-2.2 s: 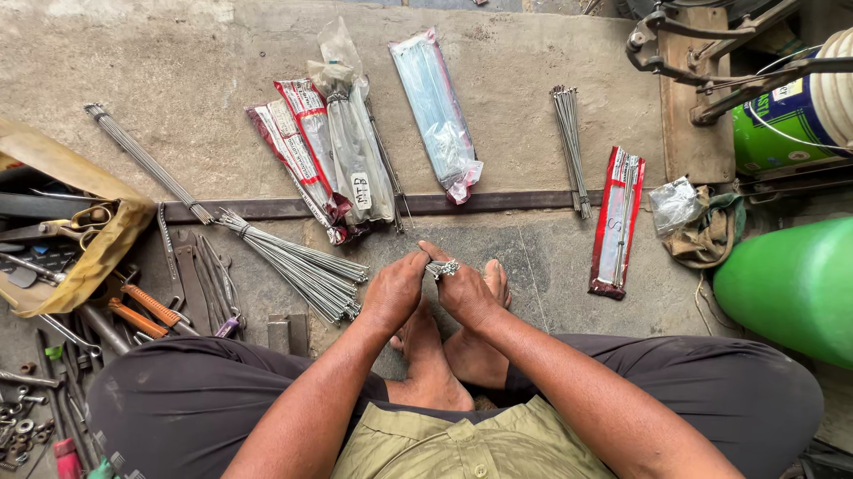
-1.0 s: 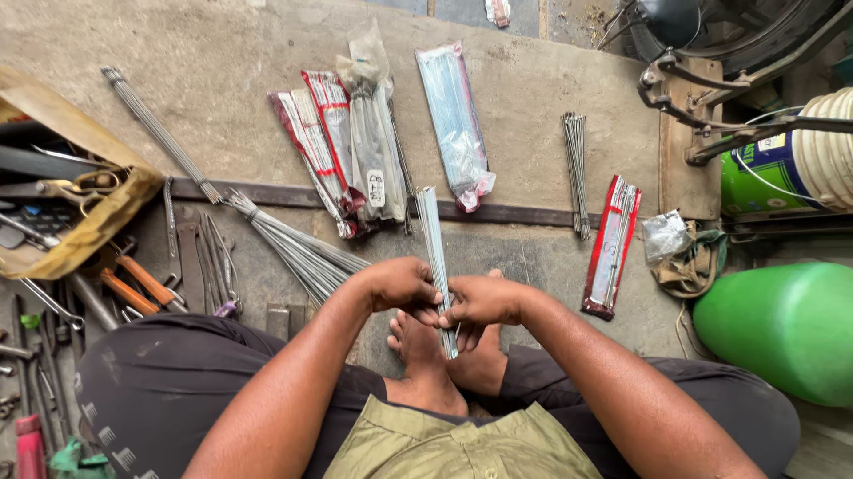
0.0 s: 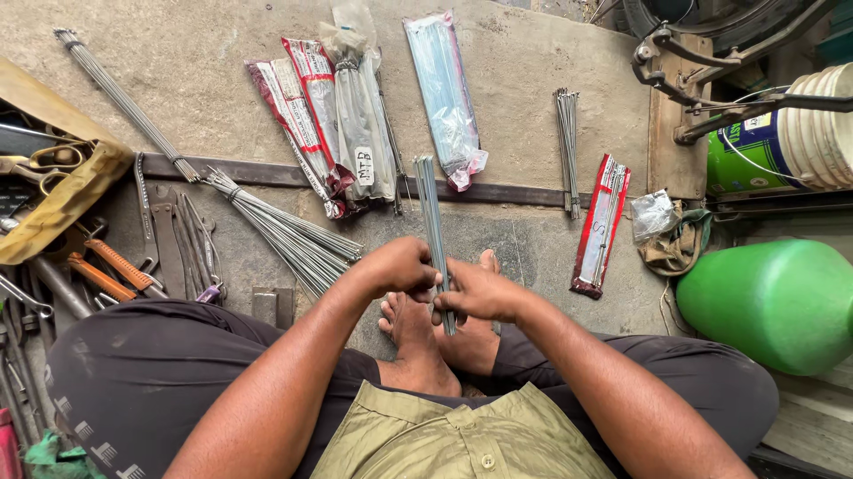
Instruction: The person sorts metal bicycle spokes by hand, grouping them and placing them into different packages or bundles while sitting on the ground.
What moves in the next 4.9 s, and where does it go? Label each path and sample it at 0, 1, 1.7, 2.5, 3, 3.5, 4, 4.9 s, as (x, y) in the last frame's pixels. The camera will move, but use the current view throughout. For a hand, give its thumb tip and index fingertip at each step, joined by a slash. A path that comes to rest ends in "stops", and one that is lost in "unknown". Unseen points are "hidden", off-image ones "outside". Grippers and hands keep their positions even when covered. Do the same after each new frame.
bundle of shiny silver spokes: (436, 245) (447, 269) (485, 251) (456, 256) (456, 244) (457, 248) (454, 258) (456, 244)
left hand: (440, 277)/(434, 279) (444, 218)/(452, 199) (461, 262)/(468, 248) (437, 258)/(454, 244) (457, 250)/(468, 223) (456, 238)/(466, 236) (450, 244)/(454, 251) (456, 250)/(469, 228)
right hand: (438, 300)/(433, 283) (440, 329)/(440, 332) (440, 270)/(444, 253) (438, 262)/(434, 259) (432, 260)/(427, 255) (430, 258)/(430, 257) (430, 267)/(431, 262) (440, 259)/(434, 256)

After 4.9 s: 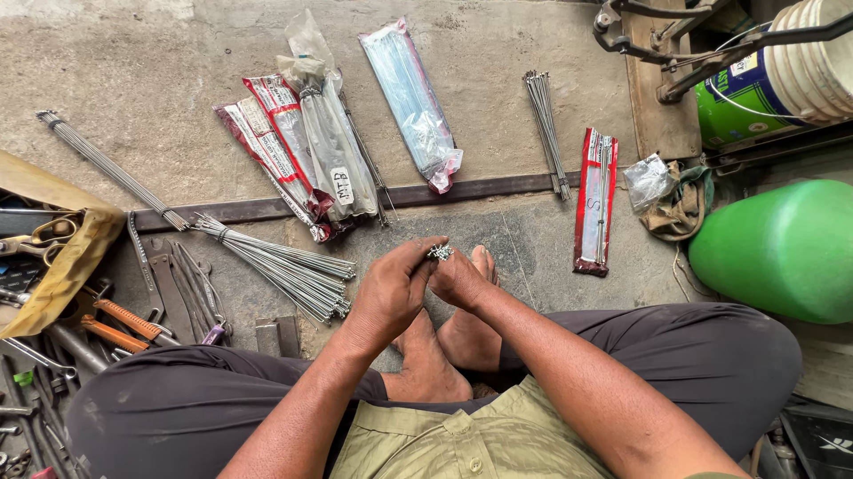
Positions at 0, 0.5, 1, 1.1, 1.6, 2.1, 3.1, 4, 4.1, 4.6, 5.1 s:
bundle of shiny silver spokes: (439, 253) (430, 248) (436, 246) (434, 247) (441, 243) (441, 240) (419, 200) (442, 193) (442, 207) (431, 235) (427, 246)
thin bunch of grey spokes: hidden hidden (417, 248) (415, 249) (410, 244) (402, 241) (379, 232) (383, 227) (389, 224) (414, 239) hidden
left hand: (432, 263)/(442, 239) (416, 255)/(428, 236) (419, 255)/(424, 240) (419, 255)/(424, 240) (412, 252)/(420, 238) (408, 247)/(411, 236) (371, 220)/(375, 217) (392, 228)/(391, 219) (397, 230)/(393, 223) (411, 251)/(421, 228) (412, 257)/(425, 231)
right hand: (430, 268)/(424, 266) (418, 259)/(422, 260) (420, 260)/(426, 264) (420, 260)/(425, 265) (418, 255)/(417, 250) (417, 253)/(414, 246) (405, 231)/(404, 229) (429, 207)/(421, 206) (432, 221)/(426, 215) (421, 246)/(421, 237) (421, 252)/(417, 241)

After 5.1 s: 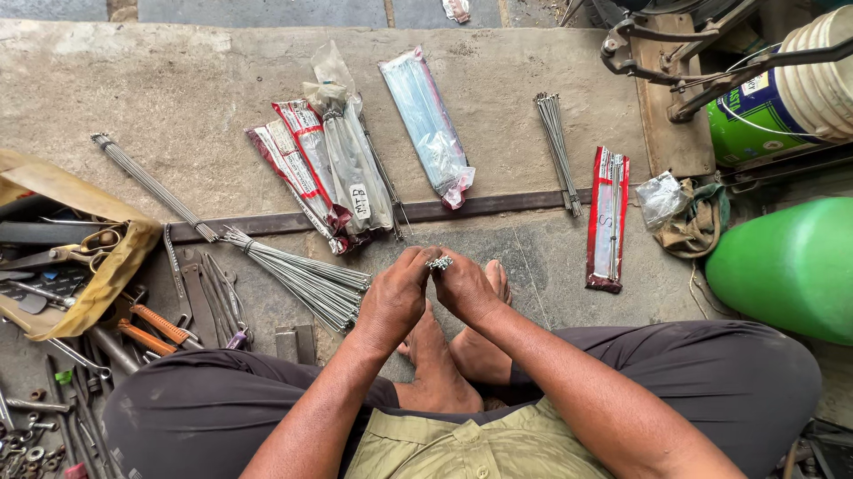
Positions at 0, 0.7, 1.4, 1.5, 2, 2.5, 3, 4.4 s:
bundle of shiny silver spokes: (440, 263) (443, 260) (416, 296) (416, 299) (418, 302) (420, 299) (420, 289) (536, 240)
left hand: (424, 274)/(437, 250) (424, 268)/(438, 253) (391, 243)/(400, 248) (392, 241)/(400, 248) (393, 241)/(406, 247) (395, 240)/(410, 246) (403, 244)/(413, 246) (389, 247)/(398, 251)
right hand: (433, 269)/(430, 259) (438, 269)/(434, 261) (417, 309)/(407, 311) (416, 310)/(407, 313) (415, 313)/(409, 318) (420, 316)/(415, 316) (429, 312)/(423, 305) (527, 244)/(527, 248)

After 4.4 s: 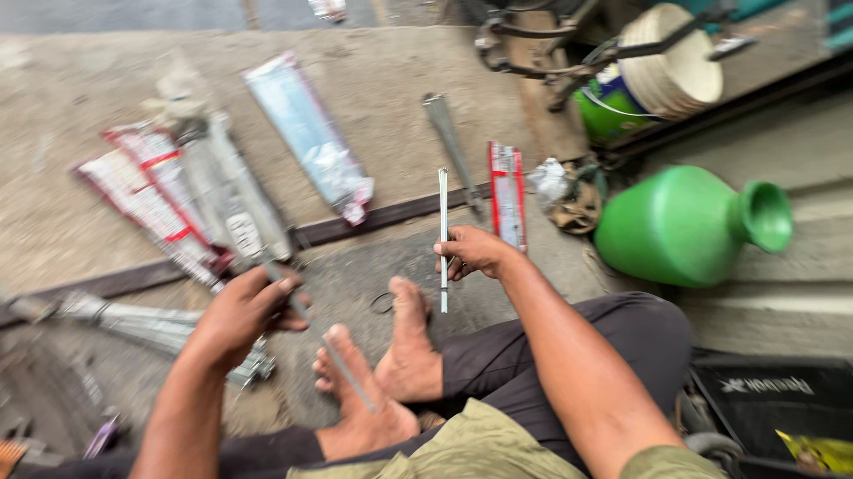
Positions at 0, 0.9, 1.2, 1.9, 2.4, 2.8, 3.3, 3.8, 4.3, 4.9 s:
bundle of shiny silver spokes: (444, 241) (489, 210) stops
thin bunch of grey spokes: (317, 333) (309, 311) (321, 282) (371, 229) (380, 236) (379, 225) stops
large fanned bundle of tied spokes: (153, 327) (153, 327) (153, 327) (178, 336) (171, 334) (179, 323) (221, 375) (215, 382) (214, 384) (231, 368)
left hand: (286, 281)/(299, 283) (274, 271)/(285, 273) (305, 297)/(312, 278) (149, 303)/(107, 331) (154, 309)/(133, 328) (185, 294)/(149, 293) (205, 330)/(204, 315) (198, 327)/(196, 314) (211, 325)/(202, 317) (210, 305)/(210, 297)
right hand: (436, 247)/(438, 250) (351, 294)/(348, 286) (325, 296)/(321, 287) (366, 230)/(366, 234) (375, 233)/(387, 219) (232, 307)/(234, 289) (227, 345)/(223, 325) (225, 336)/(228, 326) (233, 337)/(248, 317) (227, 324)/(246, 312)

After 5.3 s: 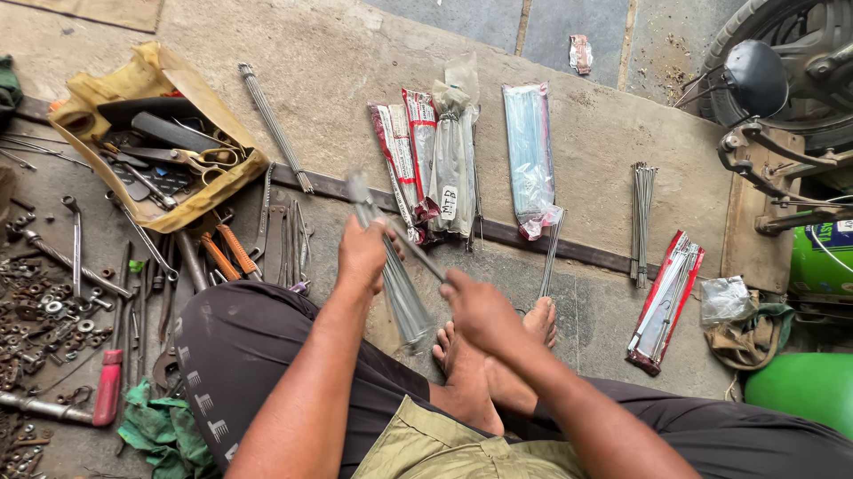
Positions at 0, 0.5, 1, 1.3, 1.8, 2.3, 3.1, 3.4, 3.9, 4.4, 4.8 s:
thin bunch of grey spokes: (550, 253) (550, 253) (550, 253) (550, 253) (550, 253) (550, 253) (550, 253) (550, 253) (553, 262) (569, 243) (524, 266)
large fanned bundle of tied spokes: (393, 270) (395, 262) (383, 262) (353, 266) (370, 258) stops
small bunch of dark steel spokes: (416, 253) (461, 263) (502, 293) (532, 285) (520, 293) (555, 260) (523, 291) (512, 288) (504, 294) (492, 275) (498, 269)
left hand: (385, 221)/(383, 220) (398, 221)/(399, 219) (390, 208)/(386, 221) (358, 215)/(353, 230) (493, 288)/(511, 255) (511, 292)/(509, 291) (497, 290)/(511, 277) (497, 289)/(508, 277) (492, 290)/(502, 281) (490, 280)/(496, 269) (501, 277)/(514, 255)
right hand: (446, 285)/(452, 286) (490, 290)/(494, 303) (527, 310)/(527, 297) (549, 310)/(539, 316) (549, 317)/(542, 307) (533, 282)/(544, 261) (512, 289)/(516, 277) (526, 290)/(522, 269) (543, 260)/(562, 261) (556, 254)/(558, 248) (509, 276)/(508, 266)

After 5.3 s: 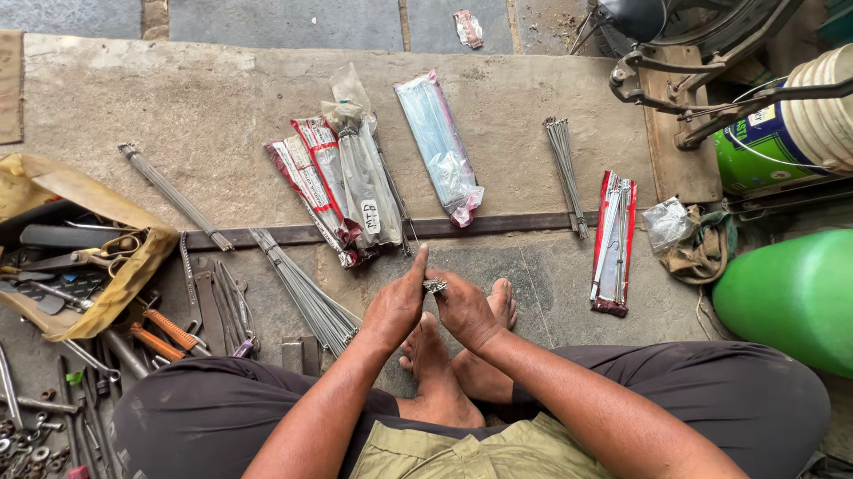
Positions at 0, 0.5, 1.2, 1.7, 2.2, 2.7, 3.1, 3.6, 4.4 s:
small bunch of dark steel spokes: (433, 286) (437, 286) (444, 296) (457, 296) (453, 297) (433, 290) (433, 298) (435, 290) (445, 294)
left hand: (416, 289)/(420, 245) (423, 290)/(430, 274) (428, 294)/(432, 287) (460, 325)/(456, 330) (451, 329)/(452, 326) (421, 292)/(417, 297) (421, 288)/(418, 295) (414, 299)/(413, 295) (450, 308)/(451, 284)
right hand: (434, 291)/(427, 271) (431, 295)/(438, 267) (432, 299)/(424, 283) (451, 245)/(446, 262) (449, 254)/(444, 262) (405, 289)/(413, 298) (402, 297)/(408, 308) (404, 289)/(408, 306) (412, 303)/(414, 289)

